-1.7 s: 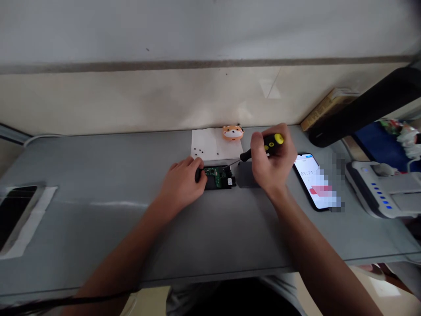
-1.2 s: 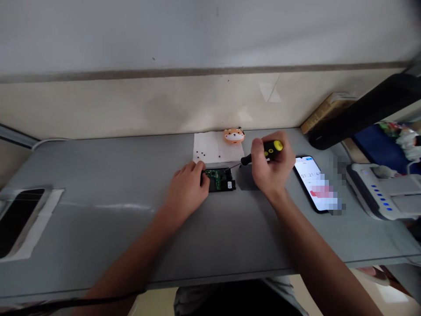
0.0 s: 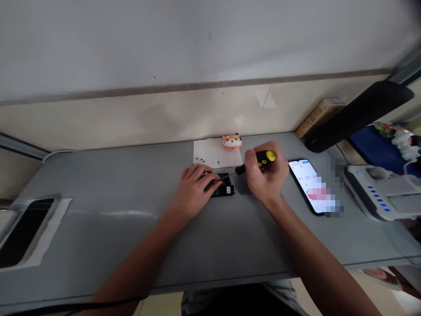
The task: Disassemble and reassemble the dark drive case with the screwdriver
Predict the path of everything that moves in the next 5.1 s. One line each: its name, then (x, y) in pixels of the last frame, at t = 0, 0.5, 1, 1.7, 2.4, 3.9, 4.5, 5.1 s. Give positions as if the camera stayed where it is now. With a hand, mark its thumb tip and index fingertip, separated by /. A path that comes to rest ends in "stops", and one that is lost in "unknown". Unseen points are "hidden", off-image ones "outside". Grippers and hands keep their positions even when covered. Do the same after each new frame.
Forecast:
black and yellow screwdriver: (253, 164) (250, 167) (248, 166) (248, 162) (245, 165) (236, 160) (234, 162) (238, 160)
left hand: (218, 180)/(218, 180) (219, 181)/(219, 182) (222, 185)/(222, 184) (224, 193)/(227, 175) (225, 193)/(226, 176) (225, 195)/(222, 187) stops
right hand: (248, 150)/(251, 162) (244, 153)/(249, 165) (242, 152)/(246, 165) (242, 151)/(246, 162) (238, 152)/(244, 164) (225, 151)/(232, 158) (241, 149)/(228, 158) (248, 139)/(232, 150)

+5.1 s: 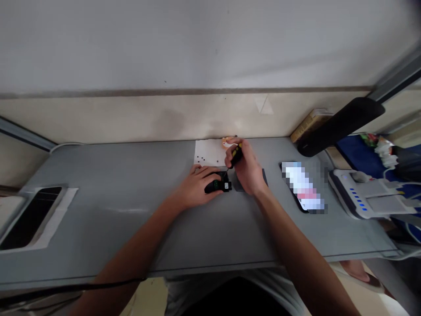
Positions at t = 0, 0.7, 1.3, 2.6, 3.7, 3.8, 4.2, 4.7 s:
black and yellow screwdriver: (236, 158) (240, 157) (239, 157) (238, 161) (235, 161) (239, 161) (238, 156) (246, 154)
right hand: (245, 140)/(231, 149) (241, 143)/(240, 153) (241, 145)/(244, 152) (249, 144)/(244, 154) (238, 145)/(236, 155) (235, 149)/(240, 160) (254, 136)/(241, 151) (260, 135)/(244, 152)

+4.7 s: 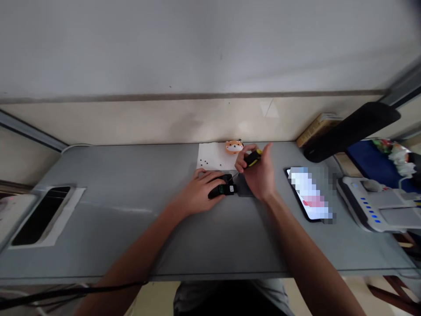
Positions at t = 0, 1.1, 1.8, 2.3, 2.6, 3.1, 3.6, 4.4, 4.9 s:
black and yellow screwdriver: (250, 161) (249, 169) (248, 168) (255, 164) (247, 162) (245, 161) (247, 161) (244, 163) (247, 160)
right hand: (265, 142)/(247, 158) (250, 151)/(251, 162) (258, 146)/(247, 159) (247, 150)/(251, 160) (260, 142)/(244, 151) (258, 142)/(241, 151) (259, 140)/(243, 154) (254, 145)/(246, 158) (260, 143)/(243, 152)

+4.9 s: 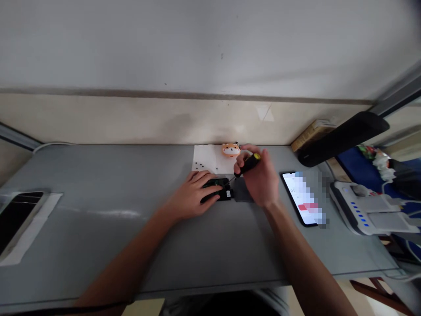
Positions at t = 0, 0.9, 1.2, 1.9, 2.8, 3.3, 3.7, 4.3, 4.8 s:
black and yellow screwdriver: (247, 165) (247, 162) (243, 158) (241, 160) (236, 165) (237, 165) (237, 165) (243, 168) (246, 168)
left hand: (218, 194)/(222, 191) (215, 192)/(223, 189) (217, 192)/(221, 190) (207, 176)/(209, 170) (205, 178)/(208, 181) (202, 178)/(203, 183) (205, 178)/(204, 182) (208, 184)/(208, 187) (210, 186)/(212, 189)
right hand: (262, 148)/(243, 156) (245, 154)/(248, 155) (244, 155)/(247, 152) (245, 152)/(247, 153) (237, 159)/(240, 157) (240, 155)/(243, 157) (244, 155)/(241, 156) (250, 157)/(245, 158) (254, 157)/(248, 159)

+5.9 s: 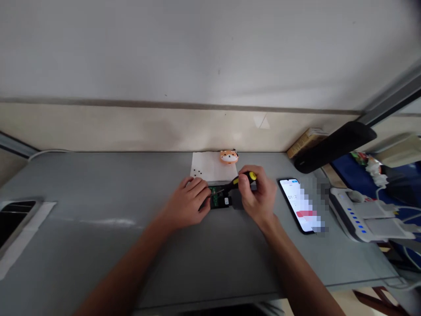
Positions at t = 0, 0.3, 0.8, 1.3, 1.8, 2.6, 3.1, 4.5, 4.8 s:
black and yellow screwdriver: (238, 182) (237, 184) (237, 181) (228, 178) (228, 178) (227, 179) (222, 179) (219, 172) (223, 169)
left hand: (209, 195)/(210, 199) (211, 199)/(212, 202) (202, 191)/(206, 190) (193, 186)/(200, 187) (195, 188)/(203, 189) (195, 188)/(204, 190) (197, 187)/(205, 189) (195, 191)/(204, 190) (194, 190)/(204, 189)
right hand: (241, 173)/(238, 178) (240, 174)/(238, 178) (241, 171)/(238, 173) (231, 172)/(229, 171) (232, 172)/(230, 171) (230, 172)/(229, 172) (223, 173)/(223, 173) (220, 154)/(223, 164) (240, 146)/(222, 161)

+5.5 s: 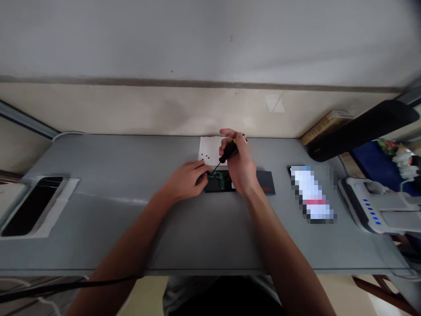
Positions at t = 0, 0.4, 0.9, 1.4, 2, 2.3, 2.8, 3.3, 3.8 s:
black and yellow screwdriver: (228, 153) (231, 156) (235, 156) (233, 156) (238, 148) (264, 180) (275, 182) (242, 187) (246, 158)
dark drive case base with green circuit board: (220, 181) (220, 180) (220, 180) (220, 181) (220, 180) (216, 182) (219, 185) (214, 181) (228, 189)
dark gray drive case cover: (259, 182) (259, 182) (259, 182) (259, 182) (259, 182) (254, 185) (255, 184) (230, 184) (232, 180)
left hand: (205, 174)/(211, 174) (208, 173)/(211, 174) (208, 172)/(211, 174) (207, 173)/(211, 174) (206, 174)/(212, 174) (209, 189)/(214, 174) (210, 193)/(218, 179) (214, 194)/(222, 168) (219, 192)/(221, 175)
right hand: (241, 129)/(222, 137) (235, 135)/(233, 149) (242, 132)/(239, 145) (234, 136)/(232, 148) (237, 136)/(234, 144) (249, 187)/(245, 168) (258, 196)/(251, 182) (228, 191)/(225, 180) (252, 146)/(243, 157)

